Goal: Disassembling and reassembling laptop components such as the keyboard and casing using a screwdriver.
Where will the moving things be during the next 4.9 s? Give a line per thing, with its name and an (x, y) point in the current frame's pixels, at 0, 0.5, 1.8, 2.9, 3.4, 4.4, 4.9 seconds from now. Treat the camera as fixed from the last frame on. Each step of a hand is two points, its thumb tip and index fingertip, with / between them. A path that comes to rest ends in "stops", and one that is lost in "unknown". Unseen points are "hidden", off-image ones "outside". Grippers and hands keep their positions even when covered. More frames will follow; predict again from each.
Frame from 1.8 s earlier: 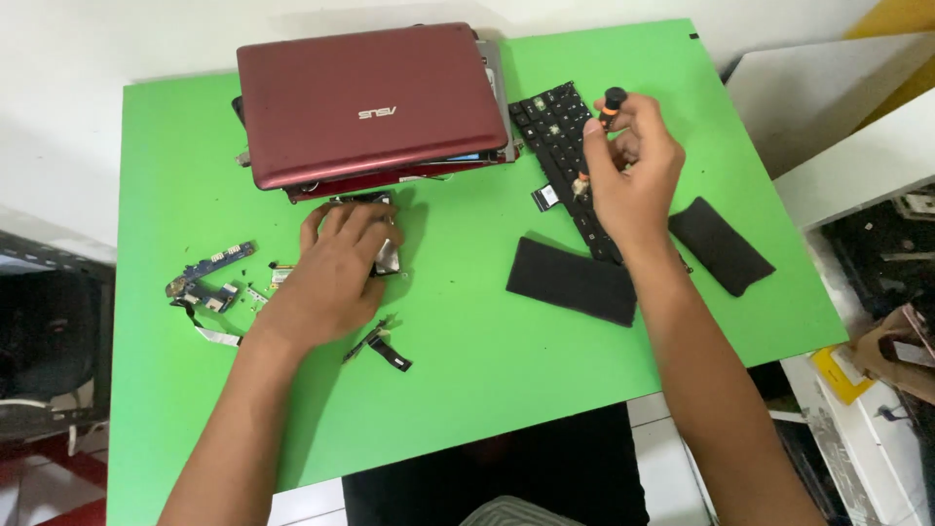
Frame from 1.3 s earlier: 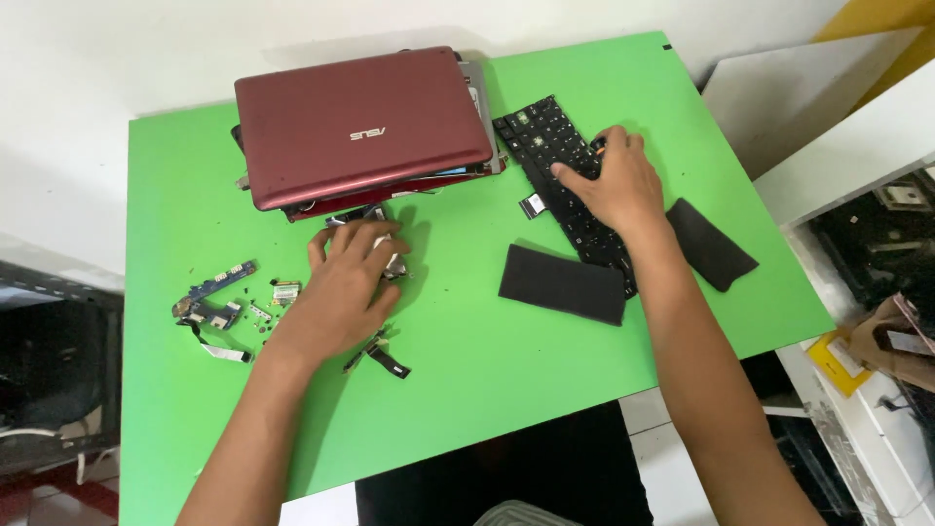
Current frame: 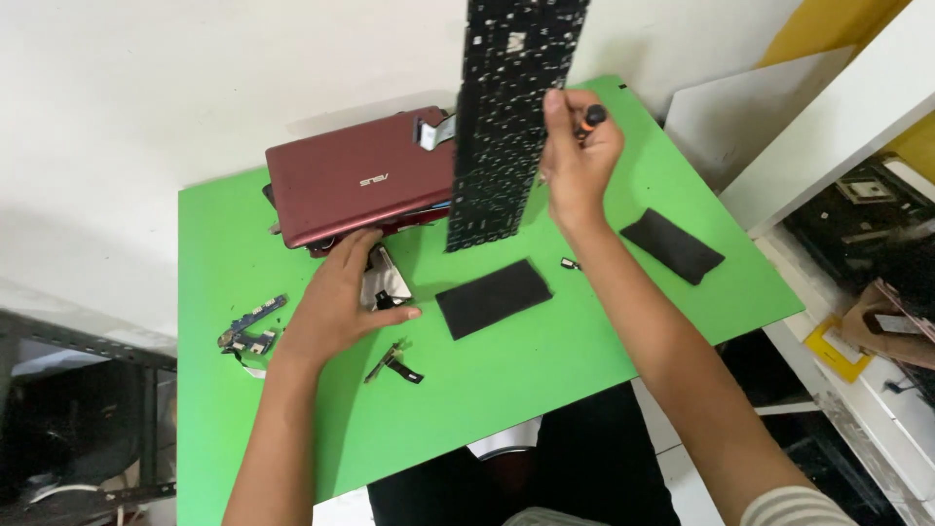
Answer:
orange and black screwdriver: (581, 129) (515, 201) (573, 231) (522, 224) (486, 262) (360, 281) (378, 284)
black laptop keyboard: (510, 110) (386, 182) (388, 190) (349, 167) (222, 153) (105, 172) (196, 186)
thin black cable with connector: (574, 264) (574, 264) (574, 264) (574, 264) (574, 264) (318, 342) (271, 376)
short black strip: (564, 217) (564, 217) (564, 217) (487, 245) (366, 295) stops
left hand: (418, 314)/(381, 232) (395, 264)/(398, 276) (377, 264)/(374, 284) (361, 253)/(357, 281) (294, 240)/(303, 257) (231, 250)/(232, 255) (273, 251)/(274, 256)
right hand: (554, 99)/(549, 112) (523, 170)/(498, 166) (575, 190)/(565, 220) (490, 220)/(495, 225) (432, 259)/(427, 238) (323, 305)/(325, 307) (362, 291)/(387, 292)

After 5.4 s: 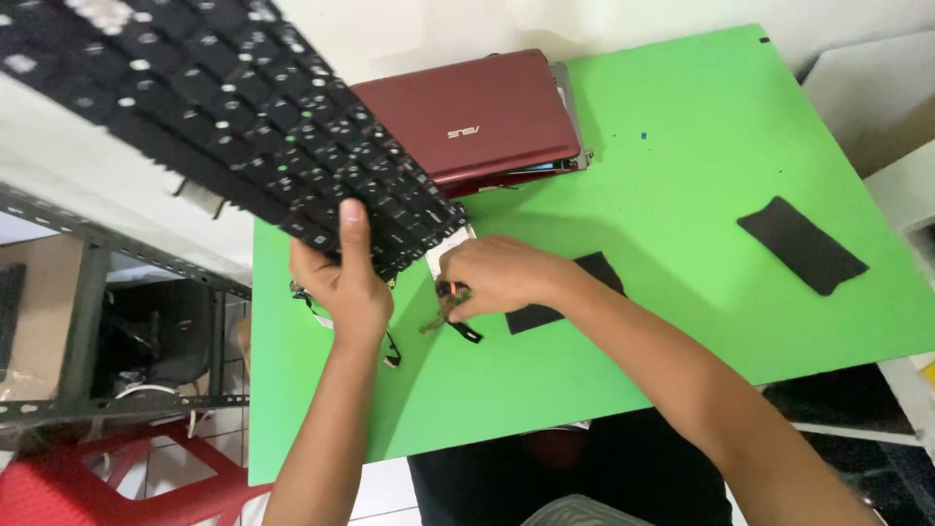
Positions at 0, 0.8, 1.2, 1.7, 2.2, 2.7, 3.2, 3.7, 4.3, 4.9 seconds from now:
orange and black screwdriver: (453, 289) (589, 225) (671, 243) (718, 245) (689, 320) (688, 329) (602, 295) (693, 249) (578, 217) (580, 232)
black laptop keyboard: (248, 124) (344, 123) (571, 194) (649, 196) (630, 226) (610, 203) stops
black rectangular sheet: (562, 295) (562, 295) (562, 295) (562, 295) (562, 295) (562, 295) (532, 315) (603, 265) (593, 277) (593, 277)
small wireless card: (381, 280) (381, 280) (381, 280) (387, 277) (393, 274) (439, 253) (464, 253) (442, 240) (512, 202) (514, 215)
black metal hinge bracket: (451, 317) (389, 252) (359, 221) stops
left hand: (344, 206)/(344, 211) (391, 195)/(384, 177) (561, 272)/(582, 253) (439, 263)/(414, 280) (411, 291)/(375, 279) (439, 274)/(426, 243) (460, 273)/(450, 251) (435, 255)/(430, 244) (500, 210)/(490, 202) (502, 240)/(502, 234)
right hand: (447, 327)/(468, 302) (524, 211)/(509, 198) (632, 217)/(613, 203) (696, 190)/(696, 187) (649, 264)/(644, 264) (644, 288)/(617, 249) (572, 327)/(575, 291) (653, 256)/(656, 229) (513, 220)/(499, 219) (525, 228)/(525, 238)

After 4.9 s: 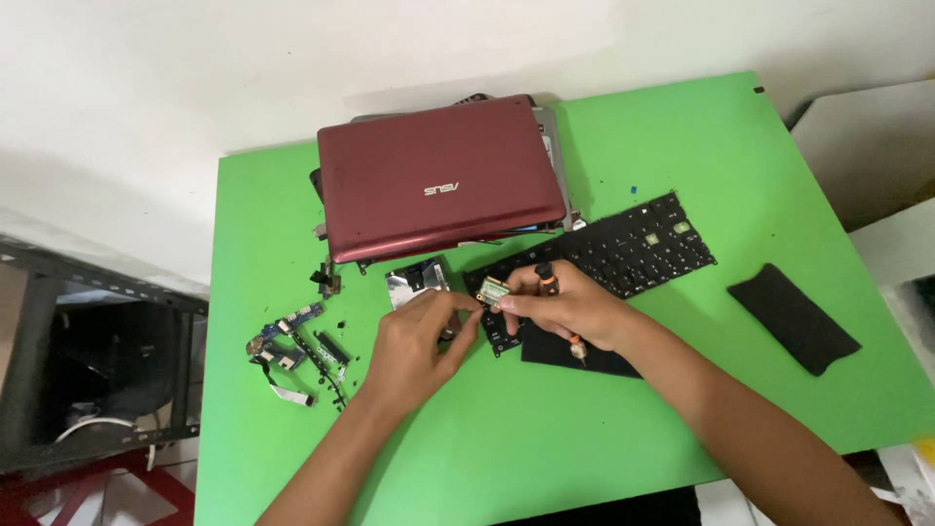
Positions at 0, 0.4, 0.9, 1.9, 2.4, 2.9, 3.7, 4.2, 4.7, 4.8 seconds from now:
orange and black screwdriver: (562, 313) (561, 312) (561, 313) (566, 331) (556, 320) (539, 319) (546, 303) stops
small wireless card: (492, 292) (492, 296) (489, 299) (493, 312) (490, 312) (499, 310) (521, 305) (524, 306) stops
left hand: (479, 317)/(479, 312) (479, 315)/(485, 301) (478, 312)/(478, 310) (463, 318)/(465, 304) (473, 326)/(479, 304) (477, 322)/(486, 312) (416, 275)/(418, 244) (383, 259)/(373, 223) (396, 269)/(370, 232) (387, 257)/(338, 208)
right hand: (504, 305)/(504, 315) (502, 310)/(498, 317) (500, 310)/(490, 298) (506, 315)/(489, 291) (498, 319)/(483, 292) (504, 327)/(493, 293) (528, 322)/(523, 294) stops

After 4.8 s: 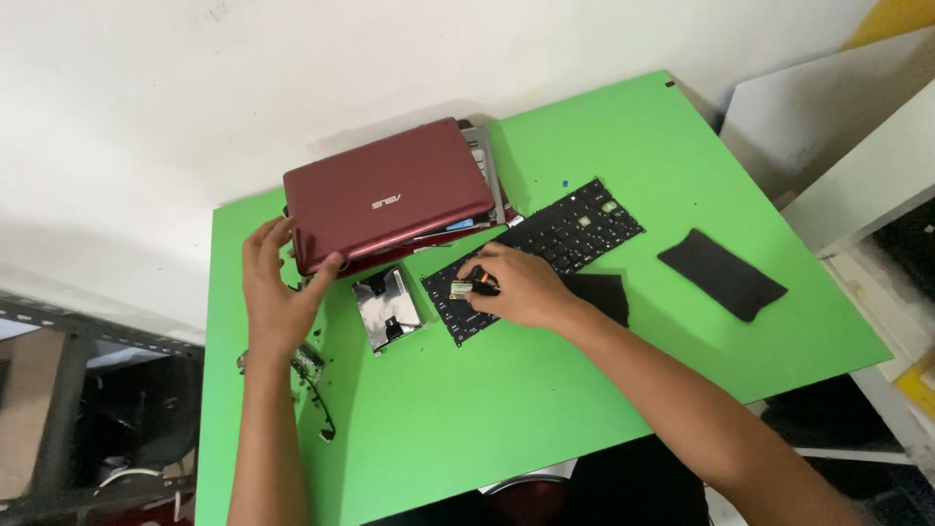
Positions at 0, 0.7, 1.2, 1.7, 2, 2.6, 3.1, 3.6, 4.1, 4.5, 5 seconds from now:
orange and black screwdriver: (481, 279) (487, 271) (543, 245) (562, 289) (543, 273) (483, 284) (485, 278) (492, 269) (568, 275) (567, 344) (561, 349)
maroon ASUS laptop: (387, 194) (382, 189) (351, 196) (442, 324) (436, 327) (446, 339) (451, 336) (446, 333) (437, 320) (433, 326) (434, 318)
left hand: (337, 256)/(293, 221) (330, 166)/(281, 154) (235, 173)/(237, 183) (348, 291)/(330, 285) (348, 292)/(327, 290) (358, 298)/(347, 301) (378, 321)/(348, 291) (468, 410)/(454, 342) (463, 404)/(477, 343) (471, 396)/(509, 326) (471, 386)/(510, 326)
right hand: (468, 300)/(464, 278) (468, 285)/(464, 274) (494, 220)/(491, 235) (495, 228)/(508, 260) (482, 228)/(483, 247) (455, 320)/(447, 277) (456, 322)/(452, 267) (461, 305)/(457, 273) (545, 276)/(549, 271) (555, 354)/(561, 335) (546, 363)/(565, 333)

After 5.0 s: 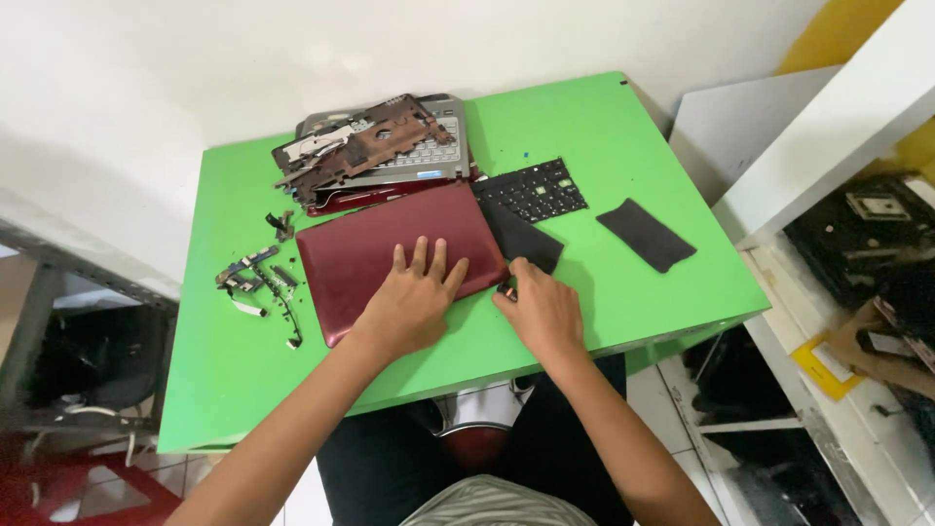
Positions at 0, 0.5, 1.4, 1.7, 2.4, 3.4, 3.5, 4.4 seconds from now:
orange and black screwdriver: (508, 288) (503, 284) (496, 280) (492, 287) (494, 292) (507, 304) (516, 307) (514, 177)
maroon ASUS laptop: (402, 260) (397, 256) (392, 261) (379, 247) (380, 243) (379, 248) (359, 235) (383, 260)
left hand: (428, 308)/(466, 262) (432, 282)/(467, 250) (374, 222)/(414, 198) (364, 158)/(354, 138) (361, 128)/(335, 143) (329, 278)/(370, 244) (330, 288)/(372, 253) (408, 322)/(399, 264)
right hand: (495, 299)/(514, 276) (475, 291)/(505, 274) (477, 288)/(502, 279) (466, 291)/(503, 299) (469, 296)/(504, 309) (478, 321)/(506, 310) (492, 341)/(510, 318) (486, 189)/(503, 186)

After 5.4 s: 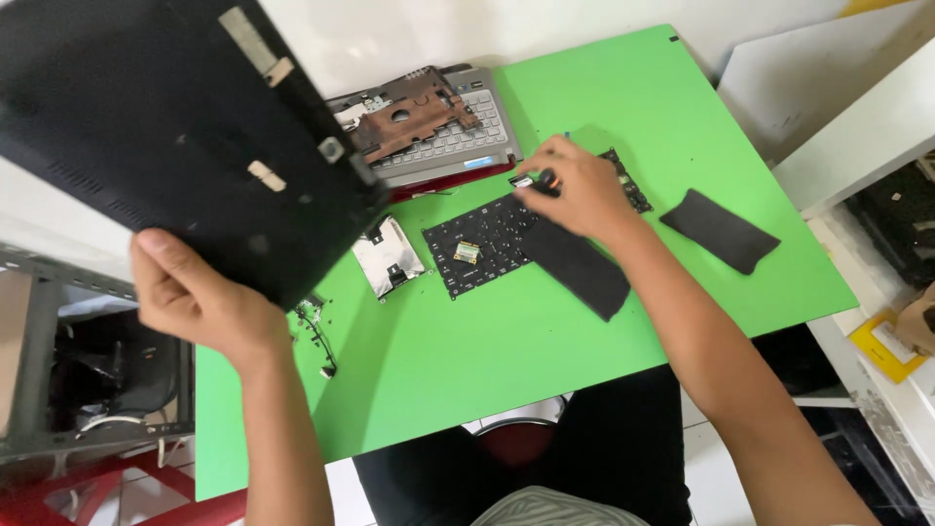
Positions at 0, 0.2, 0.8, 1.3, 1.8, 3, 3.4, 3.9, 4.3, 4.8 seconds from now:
orange and black screwdriver: (548, 180) (480, 242) (381, 265) (511, 196) (577, 190) (562, 104) (603, 199) (600, 188) (620, 179) (580, 182)
black laptop keyboard: (519, 228) (519, 228) (519, 228) (519, 228) (536, 237) (422, 118) stops
maroon ASUS laptop: (190, 139) (218, 147) (110, 179) (184, 179) (182, 150) (467, 275) (507, 302) (507, 285) (528, 275) (485, 270)
silver metal drive caddy: (387, 257) (387, 257) (387, 257) (387, 257) (387, 257) (387, 257) (387, 257) (374, 256) (387, 275) (370, 130)
small wireless card: (466, 253) (462, 252) (353, 282) (337, 298) (317, 315) stops
left hand: (144, 242)/(193, 248) (180, 238)/(223, 242) outside/(74, 262) (107, 255)/(166, 260) (109, 271)/(159, 314) (447, 331)/(435, 295) (516, 374)/(517, 353) (362, 282)/(379, 227) (379, 310)/(383, 250) (385, 161)/(341, 137)
right hand: (521, 196)/(521, 177) (456, 275)/(466, 246) (355, 284)/(350, 273) (472, 201)/(463, 194) (553, 218)/(553, 190) (512, 116)/(501, 116) (559, 199)/(555, 227) (562, 212)/(549, 206) (582, 196)/(576, 194) (536, 198)/(532, 204)

